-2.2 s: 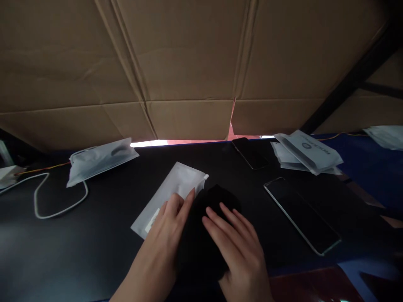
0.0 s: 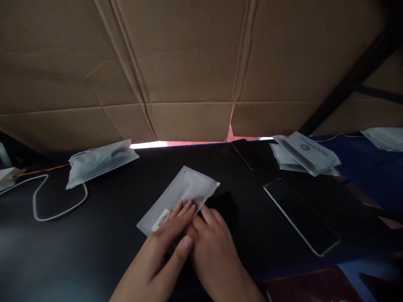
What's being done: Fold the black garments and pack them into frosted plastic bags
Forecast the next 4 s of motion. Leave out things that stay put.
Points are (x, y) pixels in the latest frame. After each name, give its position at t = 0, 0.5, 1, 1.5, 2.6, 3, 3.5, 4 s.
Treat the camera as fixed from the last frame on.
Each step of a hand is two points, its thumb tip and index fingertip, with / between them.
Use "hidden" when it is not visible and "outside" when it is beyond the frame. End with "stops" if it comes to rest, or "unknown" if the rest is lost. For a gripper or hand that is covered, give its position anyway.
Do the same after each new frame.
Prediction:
black garment: (219, 210) (200, 227) (195, 244) (190, 239) (195, 235) (194, 241) (194, 260) (196, 250)
frosted zip bag with barcode label: (178, 206) (166, 213) (178, 214) (186, 231) (190, 235) (191, 241) (193, 254) (196, 246)
left hand: (187, 238)/(196, 208) (183, 235)/(189, 202) (192, 268)/(196, 211) (183, 239)/(189, 203) (208, 251)/(210, 207) (201, 205)/(206, 191) (207, 191)/(211, 201) (202, 181)/(203, 191)
right hand: (184, 229)/(177, 214) (205, 247)/(190, 217) (190, 246)/(178, 235) (203, 257)/(178, 222) (202, 254)/(184, 255) (237, 231)/(224, 220) (219, 203)/(217, 211) (214, 218)/(214, 231)

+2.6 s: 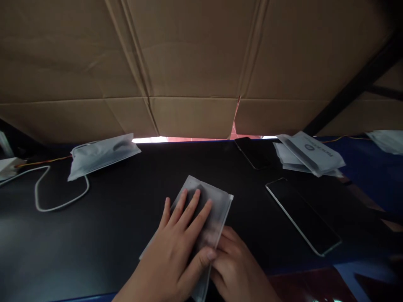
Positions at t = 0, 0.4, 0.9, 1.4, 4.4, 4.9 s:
black garment: (196, 231) (196, 237) (196, 256) (198, 246) (188, 218) (185, 232)
frosted zip bag with barcode label: (192, 231) (193, 237) (194, 249) (196, 240) (186, 219) (178, 235)
left hand: (210, 247)/(212, 204) (203, 201)/(208, 188) (210, 188)/(213, 198) (205, 178)/(206, 187) (168, 267)/(195, 254) unknown
right hand: (203, 250)/(185, 250) (239, 228)/(226, 217) (222, 200)/(218, 209) (216, 214)/(216, 227) (204, 270)/(198, 268) (220, 253)/(208, 248)

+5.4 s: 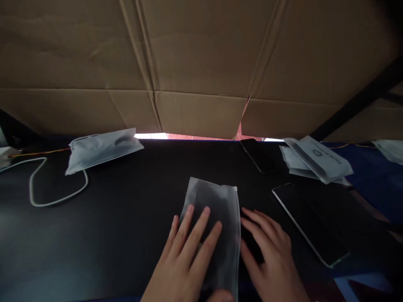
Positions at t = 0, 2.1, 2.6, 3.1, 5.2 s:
black garment: (211, 235) (202, 231) (217, 248) (214, 233) hidden
frosted zip bag with barcode label: (209, 235) (105, 203) stops
right hand: (242, 235)/(236, 216) (269, 259)/(265, 265) (261, 235)/(252, 225) (279, 192)/(276, 188) unknown

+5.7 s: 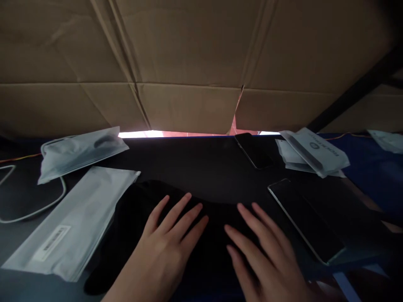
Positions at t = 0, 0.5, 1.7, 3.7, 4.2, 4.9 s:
black garment: (198, 247) (178, 244) (211, 246) (208, 238) (208, 238) (226, 241)
frosted zip bag with barcode label: (76, 222) (76, 222) (76, 222) hidden (148, 237) (159, 217)
left hand: (185, 234)/(210, 218) (124, 218)/(113, 222) (190, 211)/(180, 209) unknown
right hand: (241, 244)/(229, 227) (233, 247)/(224, 230) (244, 240)/(233, 225) (270, 247)/(260, 236) (179, 268)/(167, 274) (233, 252)/(226, 234)

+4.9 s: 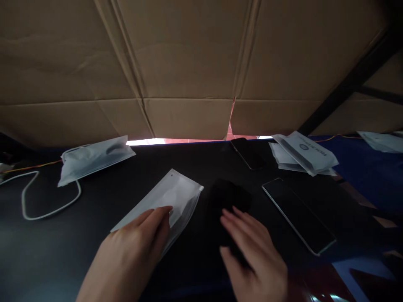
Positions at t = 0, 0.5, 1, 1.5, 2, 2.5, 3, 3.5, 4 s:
black garment: (217, 222) (205, 219) (198, 228) (197, 224) (181, 230) (184, 231) (193, 231) (189, 245) (188, 244)
frosted zip bag with barcode label: (162, 211) (170, 230) (177, 233) (176, 228) (178, 230) (183, 232) (192, 230) (190, 239) (189, 235)
left hand: (164, 220)/(169, 220) (178, 225)/(186, 212) (173, 240)/(181, 205) (176, 237)/(179, 202) (188, 249)/(184, 202) (183, 239)/(184, 203) (183, 231)/(188, 198) (203, 185)/(205, 194) (208, 191)/(212, 196)
right hand: (226, 236)/(218, 218) (172, 262)/(175, 256) (180, 270)/(161, 265) (186, 261)/(164, 248) (191, 251)/(181, 243) (205, 233)/(190, 218) (201, 249)/(184, 260) (214, 189)/(211, 196) (215, 191)/(212, 202)

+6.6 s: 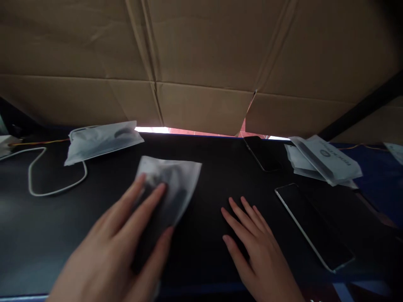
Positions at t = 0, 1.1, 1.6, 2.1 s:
black garment: (161, 210) (199, 221) (201, 227) hidden
frosted zip bag with barcode label: (161, 210) (198, 221) (200, 229) hidden
left hand: (165, 226)/(165, 187) (206, 281)/(217, 243) (193, 289)/(219, 271) unknown
right hand: (226, 235)/(220, 208) (226, 270)/(210, 276) unknown

